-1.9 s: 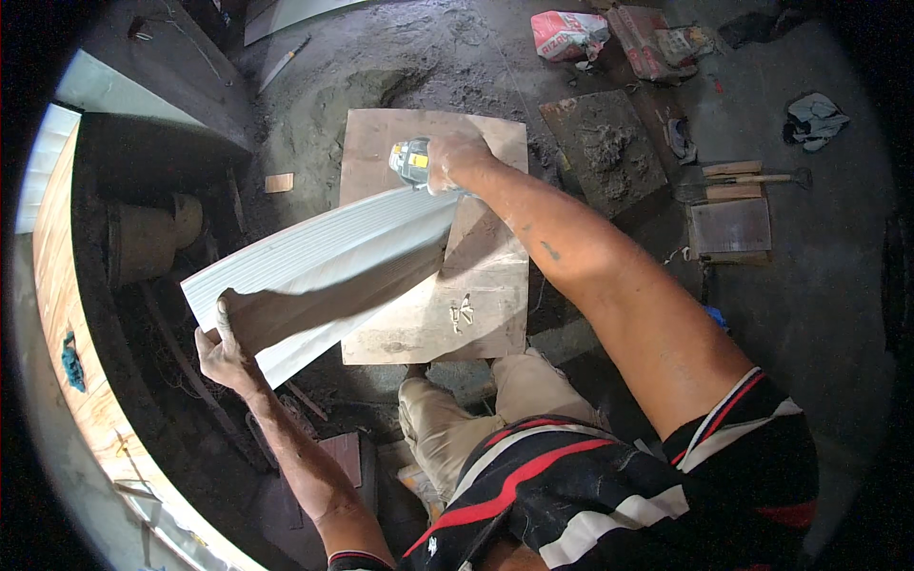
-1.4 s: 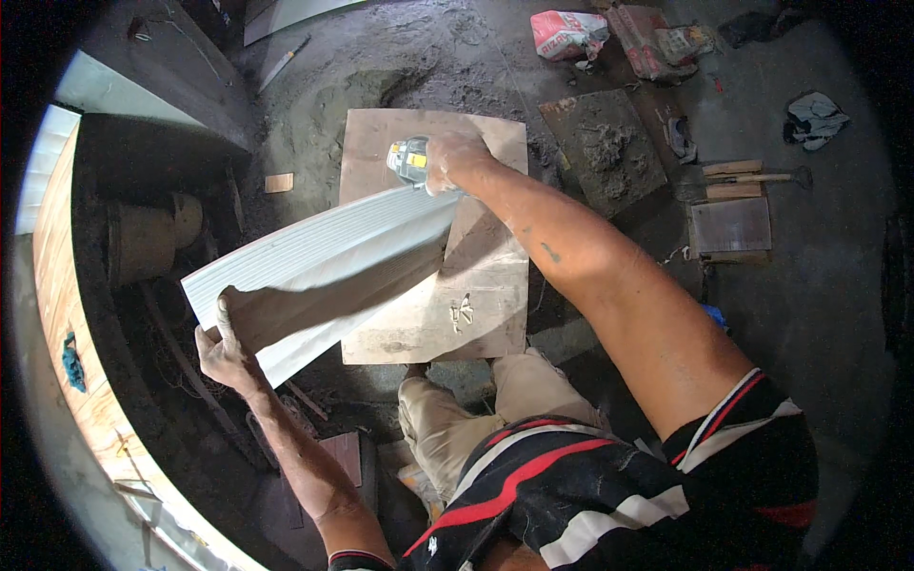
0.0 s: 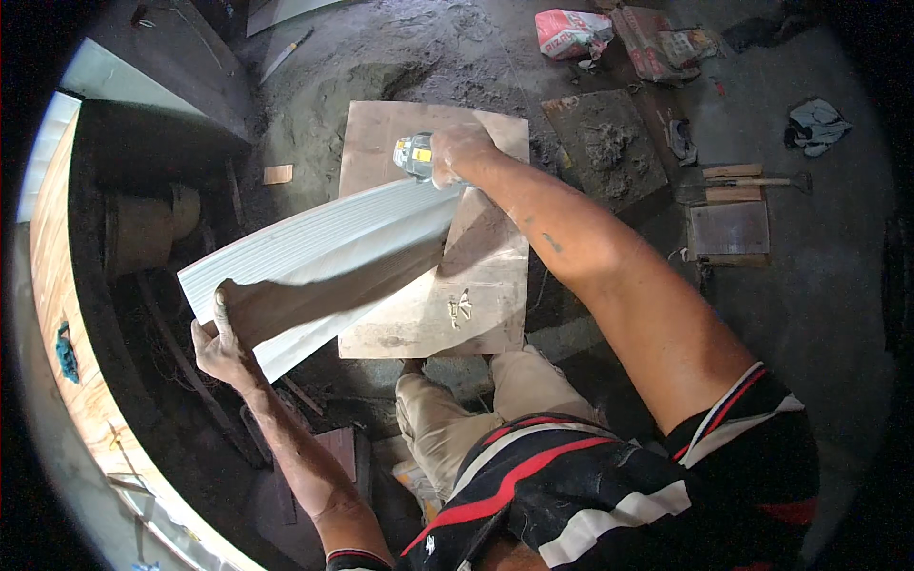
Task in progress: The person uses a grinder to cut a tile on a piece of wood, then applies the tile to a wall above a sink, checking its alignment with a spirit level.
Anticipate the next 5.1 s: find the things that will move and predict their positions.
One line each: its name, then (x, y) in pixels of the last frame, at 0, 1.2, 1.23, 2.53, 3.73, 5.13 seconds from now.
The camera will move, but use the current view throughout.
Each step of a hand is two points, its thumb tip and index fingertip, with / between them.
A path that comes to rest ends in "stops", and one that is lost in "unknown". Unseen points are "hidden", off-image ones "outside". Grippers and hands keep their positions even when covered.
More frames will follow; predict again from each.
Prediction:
white ribbed ceramic tile: (324, 266) (321, 265) (320, 265) (322, 263) (305, 259) (305, 295)
grey angle grinder: (431, 157) (425, 156) (424, 157) (422, 151) (544, 178) (403, 164)
left hand: (216, 295)/(220, 313) (215, 290)/(222, 313) (215, 290)/(222, 313) (215, 286)/(221, 311) (192, 270)/(196, 286) (207, 344)/(216, 350)
right hand: (451, 180)/(447, 159) (447, 177)/(442, 157) (448, 176)/(443, 157) (446, 167)/(440, 152) (539, 207)/(551, 188) (418, 191)/(422, 167)

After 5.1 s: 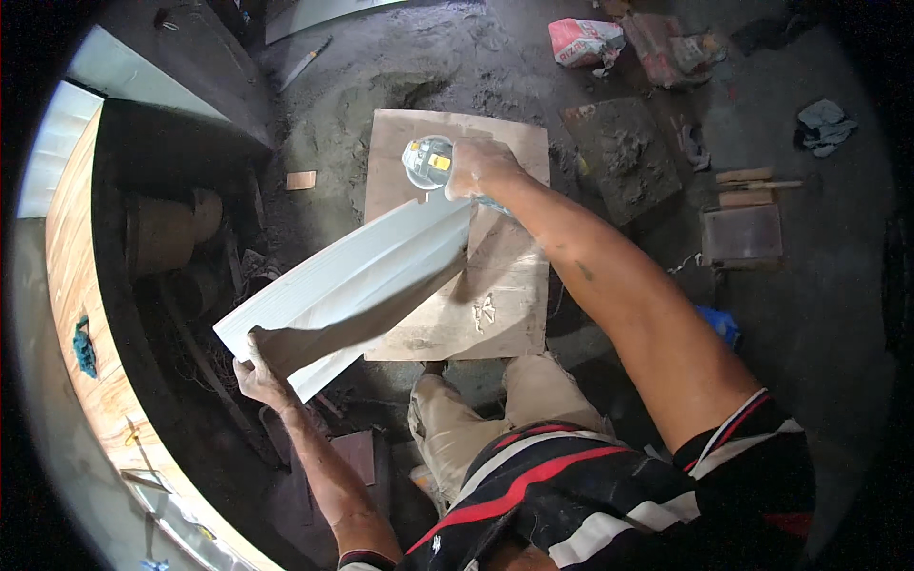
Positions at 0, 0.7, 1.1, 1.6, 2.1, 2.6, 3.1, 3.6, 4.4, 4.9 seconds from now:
grey angle grinder: (448, 166) (456, 177) (457, 184) (456, 185) (456, 187) (454, 188) (456, 189) (455, 193) (453, 200) (451, 201)
right hand: (463, 191)/(466, 169) (473, 204)/(472, 181) (476, 210)/(472, 189) (475, 211)/(473, 191) (476, 214)/(472, 193) (472, 218)/(470, 194) (472, 219)/(471, 195) (472, 220)/(471, 198) (469, 225)/(467, 203) (467, 226)/(466, 204)

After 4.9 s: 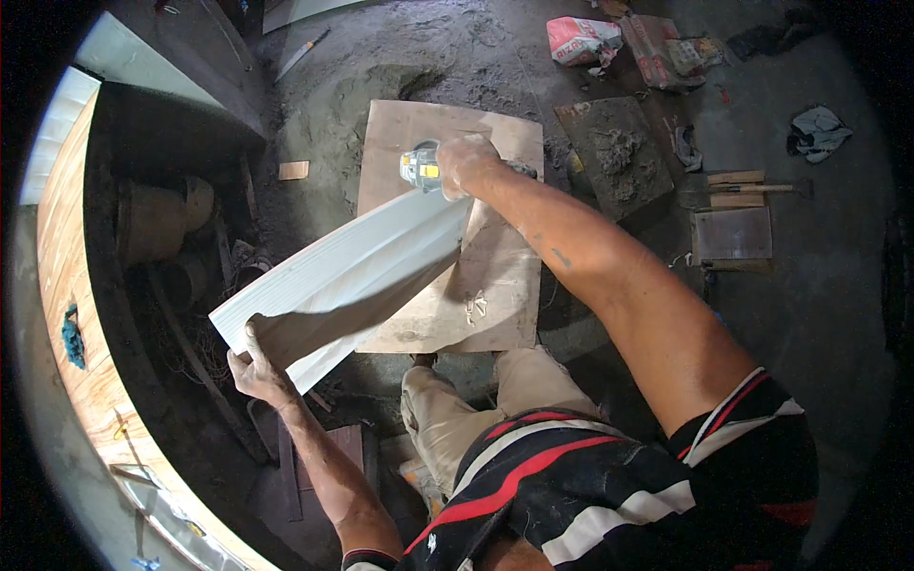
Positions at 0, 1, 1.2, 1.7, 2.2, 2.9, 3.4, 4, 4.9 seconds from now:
white ribbed ceramic tile: (346, 281) (346, 280) (325, 280) (344, 280) (402, 256) (429, 248) (429, 248) (429, 248) (409, 269)
grey angle grinder: (438, 168) (444, 159) (455, 148) (547, 215) (548, 239) (530, 252) (527, 258) (532, 269) (537, 265)
left hand: (247, 325)/(252, 335) (242, 321)/(252, 337) (228, 314)/(235, 339) (244, 304)/(256, 320) (305, 292)/(313, 305) (532, 288)/(517, 272) (548, 294)/(533, 279) (510, 319)/(477, 294) (337, 324)/(337, 315)
right hand: (457, 191)/(455, 171) (458, 186)/(460, 164) (470, 171)/(477, 150) (534, 224)/(549, 218) (537, 241)/(541, 238) (525, 250)/(523, 253) (546, 254)/(525, 259) (521, 280)/(521, 280) (528, 274)/(529, 274)

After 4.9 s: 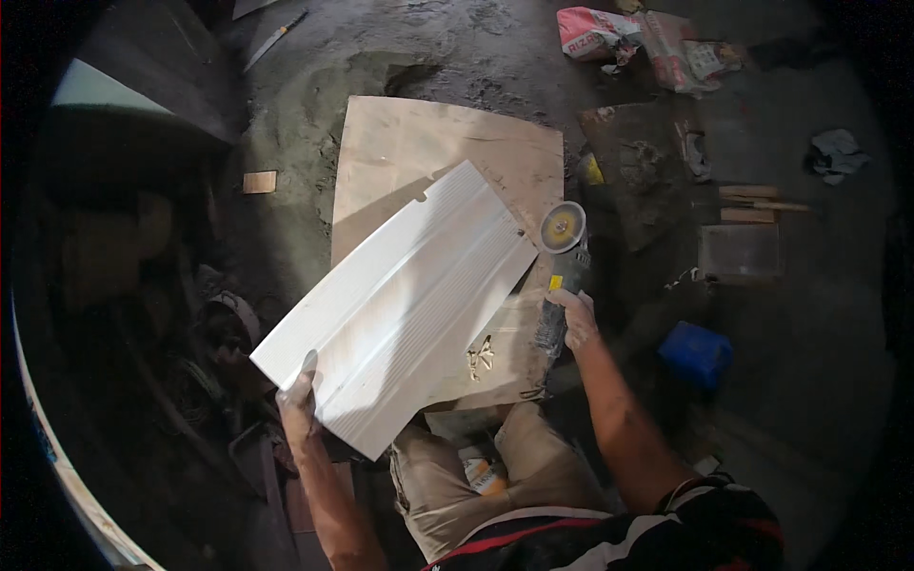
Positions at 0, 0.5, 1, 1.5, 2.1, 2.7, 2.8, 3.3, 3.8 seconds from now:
white ribbed ceramic tile: (396, 304) (363, 476) (348, 447) (354, 450) (352, 458) outside outside hidden hidden
grey angle grinder: (563, 278) (537, 264) (509, 250) (511, 252) (504, 255) (519, 252) stops
left hand: (308, 378)/(310, 357) (269, 564)/(250, 541) (229, 546)/(225, 538) (237, 558)/(231, 551) (246, 570)/(226, 552) outside outside unknown
right hand: (553, 293)/(553, 291) (522, 281)/(529, 272) (499, 268)/(510, 258) (497, 270)/(505, 263) (492, 272)/(510, 260) (512, 306)/(527, 285) (515, 342)/(526, 295) outside unknown

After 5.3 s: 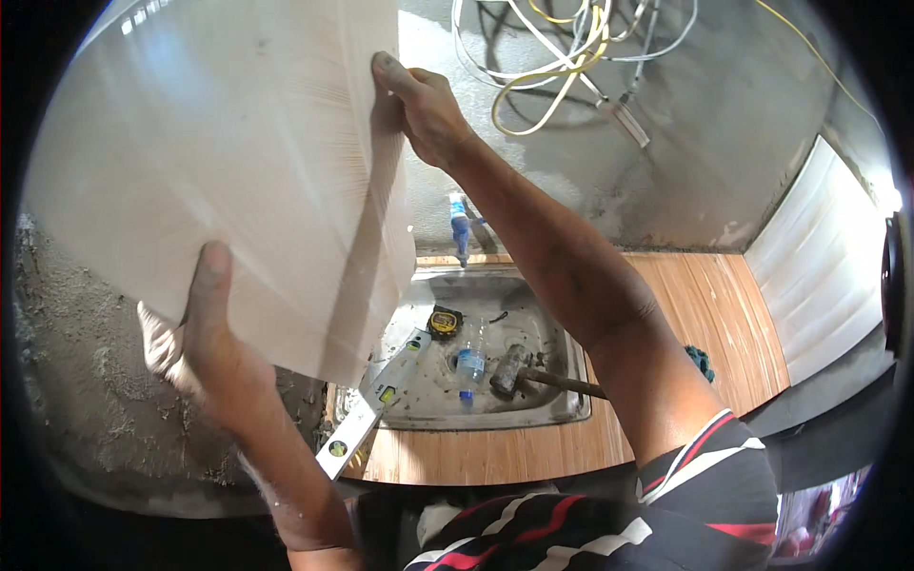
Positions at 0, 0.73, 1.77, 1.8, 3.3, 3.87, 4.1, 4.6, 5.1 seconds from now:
white ribbed ceramic tile: (243, 157) (350, 135) (381, 131) (379, 130) (378, 132) stops
left hand: (211, 247)/(192, 235) (291, 136)/(283, 138) (307, 87)/(287, 100) (305, 86)/(283, 99) (330, 22)/(310, 10) (335, 16)/(312, 13) (332, 14)/(308, 7) (357, 39)/(325, 0) (356, 40)/outside
right hand: (379, 58)/(367, 92) (437, 74)/(432, 94) (445, 75)/(452, 94) (443, 76)/(452, 96) (434, 80)/(446, 106) (430, 146)/(448, 163) (429, 147)/(446, 163) (439, 186)/(453, 186) (448, 204)/(466, 201)

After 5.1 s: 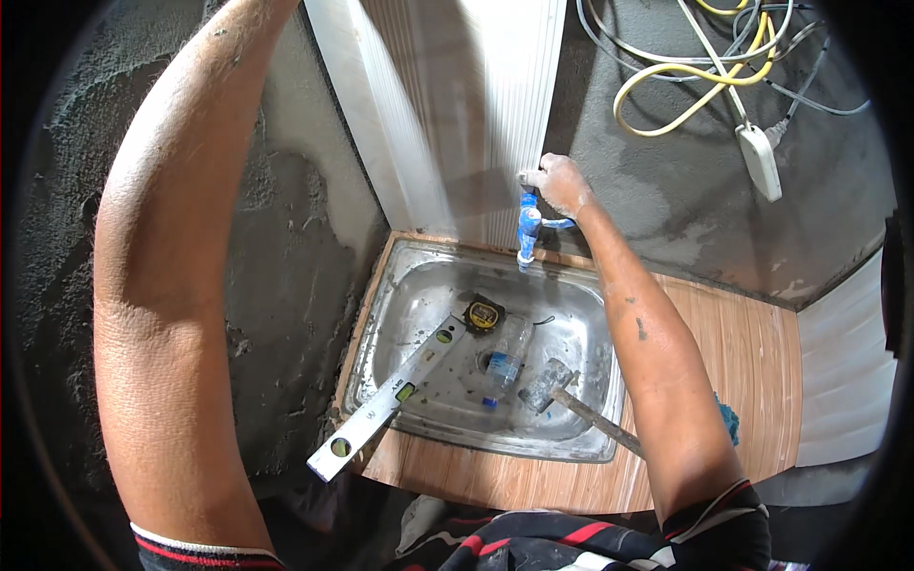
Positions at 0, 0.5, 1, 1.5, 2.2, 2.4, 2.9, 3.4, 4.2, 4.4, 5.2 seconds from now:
right hand: (516, 177)/(538, 177) (598, 197)/(593, 198) (613, 454)/(618, 449) (698, 454)/(708, 451) (672, 443)/(693, 434) (676, 444)/(696, 438) (676, 446)/(690, 444) stops

